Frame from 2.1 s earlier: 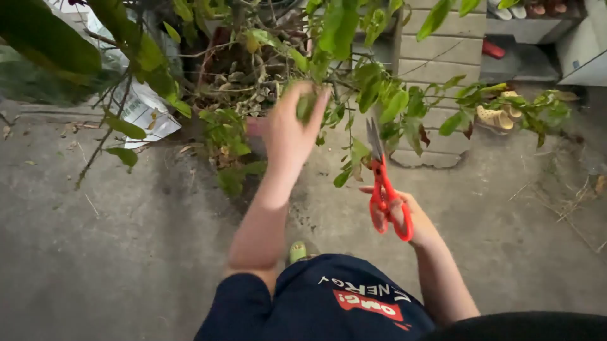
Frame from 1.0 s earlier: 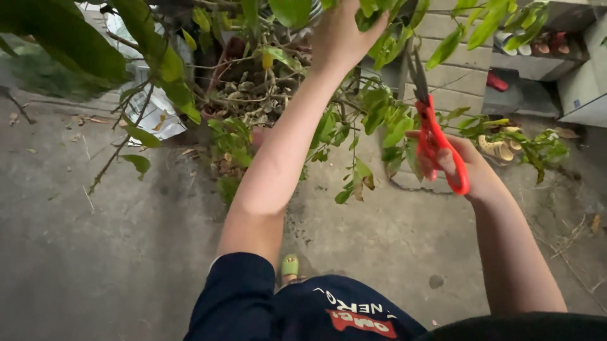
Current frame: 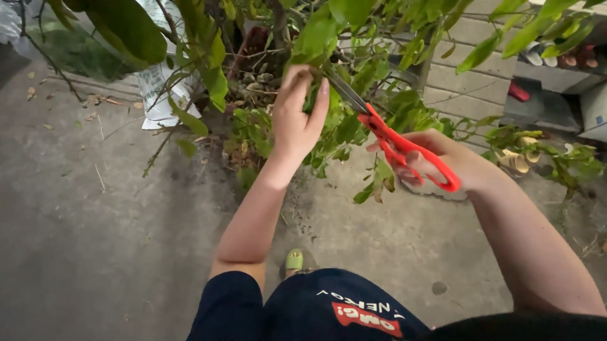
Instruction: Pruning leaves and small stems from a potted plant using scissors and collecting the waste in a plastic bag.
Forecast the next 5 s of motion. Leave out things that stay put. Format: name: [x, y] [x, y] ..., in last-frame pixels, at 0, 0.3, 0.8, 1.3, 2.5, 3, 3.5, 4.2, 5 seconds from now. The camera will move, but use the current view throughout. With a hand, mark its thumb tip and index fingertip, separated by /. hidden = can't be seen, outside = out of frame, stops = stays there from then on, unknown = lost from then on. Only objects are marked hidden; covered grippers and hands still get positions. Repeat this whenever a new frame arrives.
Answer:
red-handled scissors: [381, 130] [377, 127] [350, 119] [295, 157] [97, 112] [58, 30] [82, 48] [69, 73] [290, 336]
clear plastic bag of leaves: [83, 55] [83, 55] [83, 55] [83, 55] [83, 55] [87, 31] [84, 42] [66, 20] [108, 47]
handful of green leaf cuttings: [311, 95] [311, 93] [305, 83] [246, 120] [58, 11] [63, 71] outside outside hidden
left hand: [324, 80]/[324, 90] [322, 80]/[328, 82] [318, 72]/[327, 79] [245, 87]/[259, 115] [71, 11]/[68, 8] [81, 40]/[83, 39] outside outside [199, 212]/[207, 199]
right hand: [402, 155]/[395, 175] [396, 151]/[394, 175] [352, 142]/[359, 164] [279, 178]/[286, 175] [94, 117]/[97, 100] [80, 40]/[61, 19] [72, 47]/[78, 37] [58, 76]/[70, 69] [270, 333]/[279, 325]

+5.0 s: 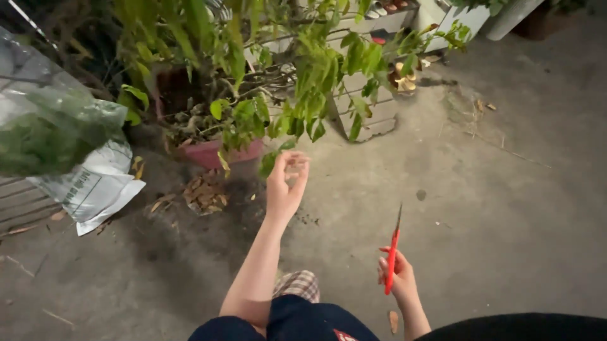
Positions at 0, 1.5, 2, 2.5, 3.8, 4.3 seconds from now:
red-handled scissors: [394, 248] [432, 99] [407, 60] [385, 30] [405, 33] [394, 47]
left hand: [304, 164]/[301, 154] outside outside [333, 1]/[337, 13] [332, 9]/outside [324, 8]/[312, 3]
right hand: [380, 258]/[379, 251] [428, 114]/[420, 104] [402, 78]/[390, 73] [390, 37]/[380, 58] [417, 44]/[381, 54] [403, 60]/[376, 67]

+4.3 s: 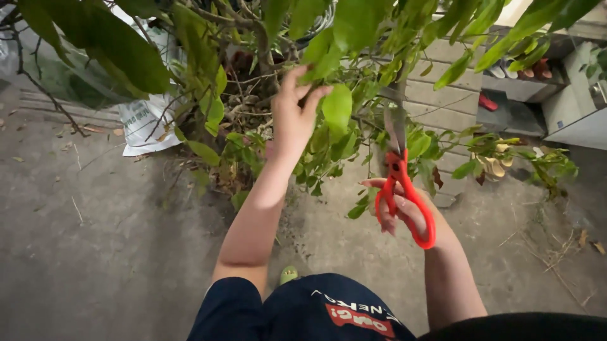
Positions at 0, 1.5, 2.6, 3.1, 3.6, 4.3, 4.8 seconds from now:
red-handled scissors: [399, 172] [367, 129] [388, 141] [368, 142] [349, 138] [378, 140] [471, 192]
handful of green leaf cuttings: hidden [299, 93] [298, 92] [303, 98] [305, 97] [297, 102] [361, 74]
left hand: [328, 85]/[317, 73] [314, 86]/[308, 85] [313, 76]/[311, 77] [313, 98]/[309, 100] [311, 95]/[312, 95] [314, 88]/[295, 101] [388, 71]/[371, 78]
right hand: [394, 199]/[368, 181] [371, 157]/[362, 161] [404, 176]/[368, 162] [378, 163]/[374, 180] [351, 156]/[349, 175] [384, 167]/[374, 182] [474, 224]/[443, 209]

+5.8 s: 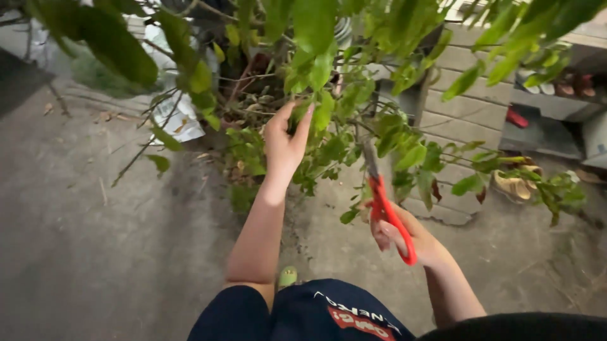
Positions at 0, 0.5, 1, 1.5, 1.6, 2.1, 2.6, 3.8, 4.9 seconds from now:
red-handled scissors: [379, 196] [337, 151] [332, 143] [327, 139] [326, 139] [317, 144] [346, 168] [350, 70] [355, 119]
handful of green leaf cuttings: [297, 117] [269, 124] [277, 112] [285, 105] [281, 103] [279, 102] [289, 105] [276, 124] [256, 116]
left hand: [311, 110]/[310, 103] [281, 110]/[286, 114] [286, 105]/[292, 101] [296, 106]/[287, 94] [288, 98]/[287, 107] [285, 98]/[285, 108] [304, 98]/[291, 106] [285, 117]/[289, 106] [267, 103]/[288, 113]
right hand: [380, 226]/[363, 215] [342, 175]/[336, 164] [335, 169]/[330, 150] [334, 165]/[321, 153] [334, 167]/[319, 157] [323, 166]/[324, 179] [358, 201]/[351, 209] [308, 87]/[329, 76] [353, 149]/[353, 150]

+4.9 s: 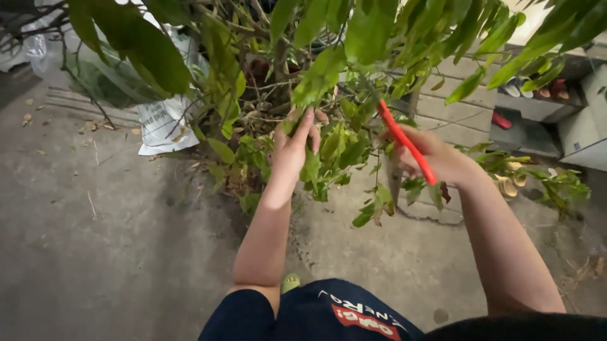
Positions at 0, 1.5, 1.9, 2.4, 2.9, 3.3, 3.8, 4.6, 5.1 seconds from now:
red-handled scissors: [392, 123] [386, 126] [392, 114] [392, 116] [396, 119] [399, 119] [399, 118] [403, 118] [394, 135]
handful of green leaf cuttings: [296, 121] [301, 120] [317, 97] [319, 100] [325, 99] [326, 99] [325, 101] [322, 104] [313, 114]
left hand: [309, 108]/[327, 118] [318, 111]/[317, 93] [330, 95]/[321, 59] [334, 97]/[333, 73] [338, 101]/[335, 73] [340, 102]/[342, 75] [339, 104]/[337, 74] [335, 106]/[336, 79] [326, 109]/[335, 106]
right hand: [393, 152]/[387, 153] [409, 148]/[393, 125] [405, 144]/[397, 116] [419, 137]/[397, 115] [429, 134]/[405, 117] [421, 135]/[408, 122] [428, 132]/[406, 119] [435, 130]/[417, 115] [399, 161]/[390, 136]

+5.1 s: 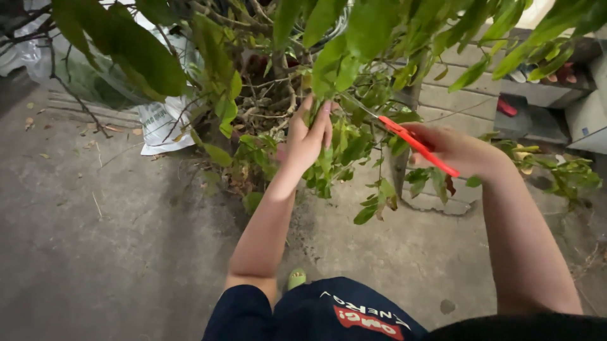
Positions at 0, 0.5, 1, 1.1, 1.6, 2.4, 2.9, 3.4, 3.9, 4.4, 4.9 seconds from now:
red-handled scissors: [398, 131] [378, 124] [376, 137] [367, 149] [292, 229] [183, 277] [101, 220] [105, 239] [84, 259] [3, 211] outside
handful of green leaf cuttings: [314, 113] [310, 115] [293, 116] [291, 119] [220, 185] [36, 126] [40, 19] hidden hidden hidden hidden
left hand: [327, 107]/[337, 103] [323, 111]/[329, 95] [280, 98]/[308, 125] [273, 99]/[303, 129] [198, 184]/[222, 173] [31, 124]/[30, 119] [47, 29]/[49, 23] outside outside outside outside
right hand: [404, 159]/[394, 132] [392, 148]/[372, 132] [371, 171]/[369, 148] [355, 179]/[358, 154] [278, 249]/[282, 231] [170, 284]/[177, 270] [86, 234]/[96, 221] [89, 251]/[97, 240] [68, 261]/[85, 248] outside/[22, 195] outside

